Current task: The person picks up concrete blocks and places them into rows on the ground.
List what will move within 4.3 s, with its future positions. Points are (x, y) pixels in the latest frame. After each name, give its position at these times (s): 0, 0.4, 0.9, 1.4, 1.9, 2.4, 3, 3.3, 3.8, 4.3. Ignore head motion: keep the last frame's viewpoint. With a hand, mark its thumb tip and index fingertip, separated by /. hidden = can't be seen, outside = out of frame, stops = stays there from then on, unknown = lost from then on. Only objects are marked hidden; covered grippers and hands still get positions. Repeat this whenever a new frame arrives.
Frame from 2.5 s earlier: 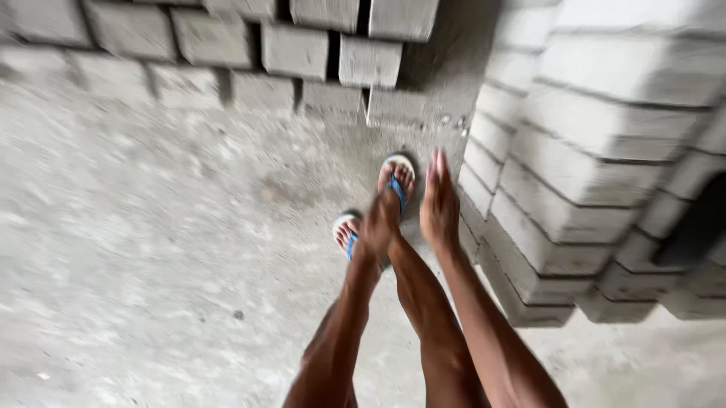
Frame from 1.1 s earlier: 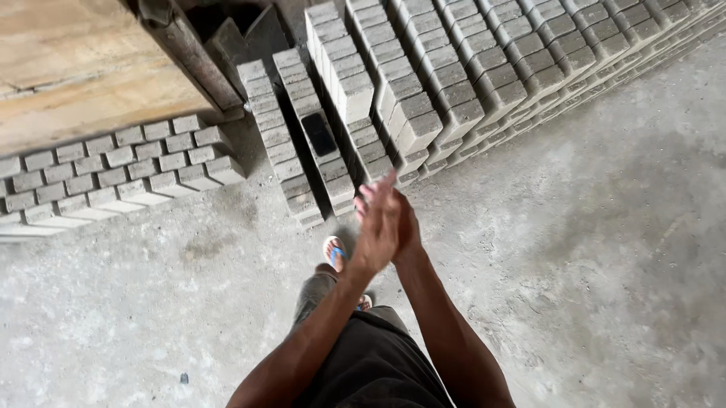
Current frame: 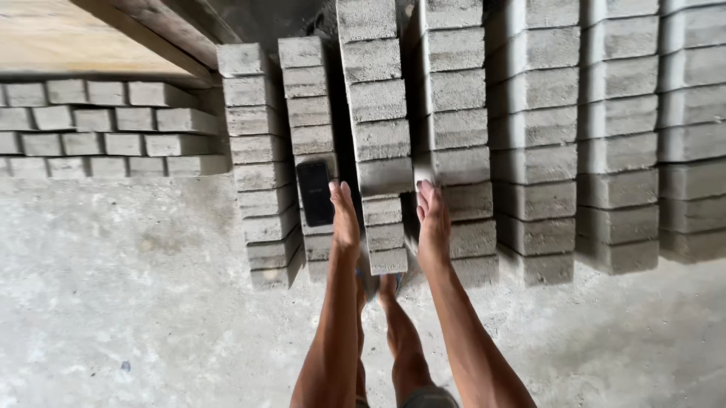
gray concrete block: (385, 176) (386, 176) (392, 238) outside outside outside outside outside outside outside
left hand: (335, 188)/(335, 179) (345, 153)/(347, 154) (348, 227)/(358, 216) outside/(161, 382) outside outside outside outside outside outside
right hand: (437, 191)/(426, 182) (419, 141)/(422, 148) (423, 217)/(409, 209) outside/(113, 402) outside outside outside outside outside outside

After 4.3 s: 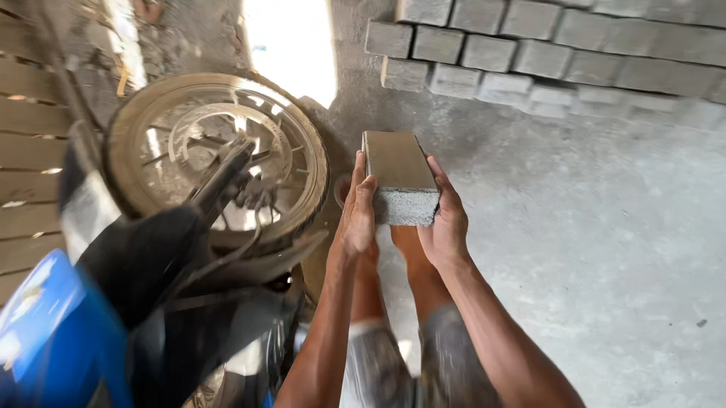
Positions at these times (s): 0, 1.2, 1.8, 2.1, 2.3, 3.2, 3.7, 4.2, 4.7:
gray concrete block: (400, 178) (386, 107) (375, 98) (375, 98) (375, 98) hidden hidden hidden hidden
left hand: (369, 177)/(360, 147) (345, 86)/(355, 86) (389, 193)/(405, 173) outside outside outside outside outside outside
right hand: (440, 177)/(431, 156) (395, 97)/(390, 92) (533, 267)/(534, 236) outside outside outside outside outside outside

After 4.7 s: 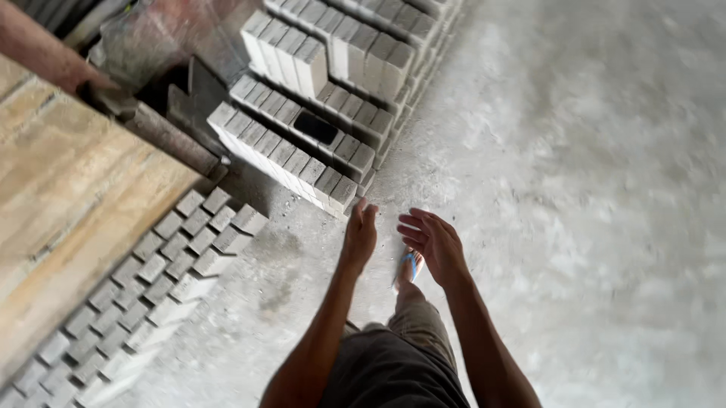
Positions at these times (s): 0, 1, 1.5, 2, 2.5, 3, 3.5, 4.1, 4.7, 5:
gray concrete block: (310, 65) (310, 65) (310, 65) (310, 65) (334, 61) (345, 131) (280, 364) outside outside outside
left hand: (369, 206)/(363, 201) (314, 77)/(313, 86) (289, 77)/(293, 88) (287, 70)/(292, 82) (310, 53)/(315, 73) (332, 140)/(336, 167) (274, 406)/(286, 404) outside outside outside
right hand: (424, 218)/(410, 211) (346, 35)/(341, 47) (342, 67)/(339, 78) (338, 64)/(336, 68) (328, 32)/(335, 48) (344, 124)/(350, 129) (281, 390)/(273, 351) outside outside outside

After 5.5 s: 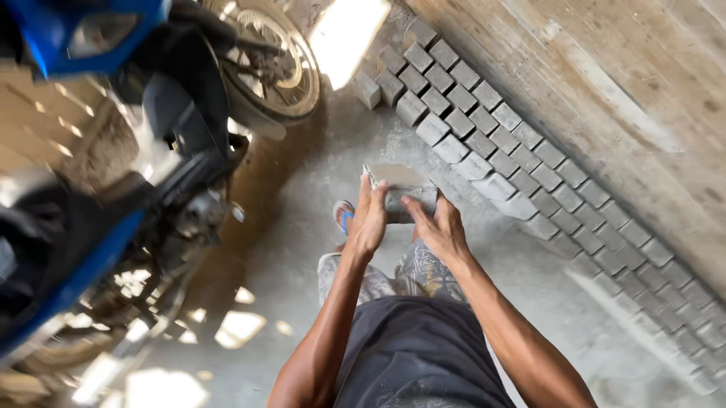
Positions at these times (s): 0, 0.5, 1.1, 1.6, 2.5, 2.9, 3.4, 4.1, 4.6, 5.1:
gray concrete block: (405, 194) (394, 85) (391, 109) (389, 105) (391, 106) (391, 106) hidden hidden hidden hidden
left hand: (385, 179)/(367, 175) (378, 70)/(376, 76) (385, 95)/(384, 99) (386, 99)/(381, 99) (430, 122)/(447, 110) (528, 304)/(548, 290) outside outside outside outside
right hand: (401, 191)/(414, 200) (393, 74)/(408, 93) (390, 106)/(394, 109) (390, 100)/(394, 106) (468, 145)/(459, 142) (524, 350)/(527, 344) outside outside outside outside

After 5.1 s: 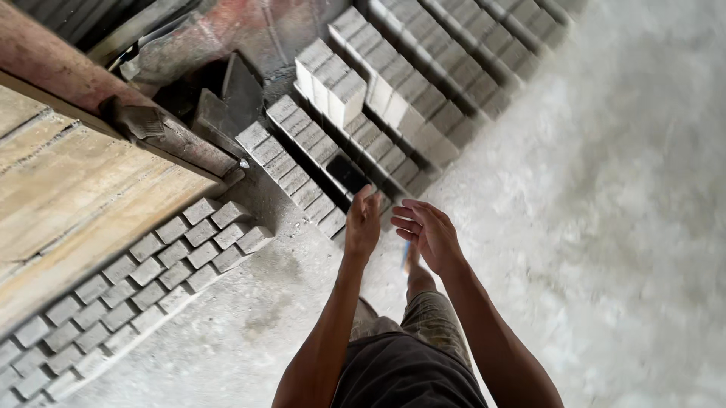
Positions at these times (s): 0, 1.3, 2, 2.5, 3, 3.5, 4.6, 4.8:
gray concrete block: (347, 96) (343, 99) (375, 156) (282, 391) outside outside outside outside
left hand: (369, 197)/(369, 185) (332, 92)/(327, 109) (371, 155)/(355, 173) outside outside outside outside outside
right hand: (413, 206)/(403, 202) (351, 77)/(350, 87) (383, 138)/(389, 147) (279, 379)/(302, 360) outside outside outside outside

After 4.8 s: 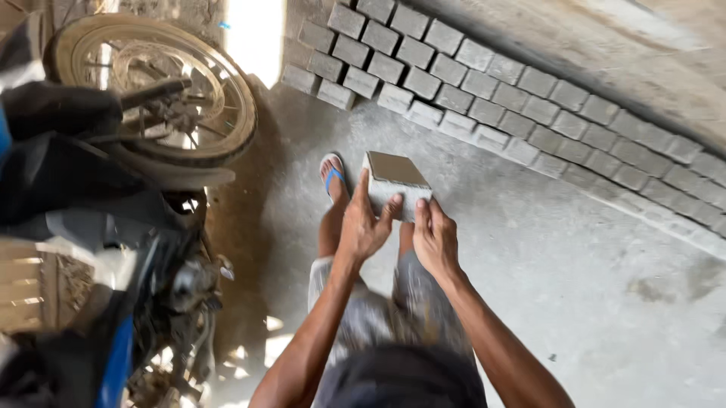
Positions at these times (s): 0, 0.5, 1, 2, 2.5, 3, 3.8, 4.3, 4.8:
gray concrete block: (398, 185) (373, 121) (373, 124) (371, 120) (371, 120) hidden hidden hidden hidden
left hand: (400, 199)/(369, 172) (370, 121)/(355, 109) (372, 116)/(358, 109) (496, 260)/(504, 227) outside outside outside outside outside
right hand: (423, 204)/(419, 220) (382, 126)/(380, 133) (379, 121)/(378, 130) (521, 289)/(536, 271) outside outside outside outside outside

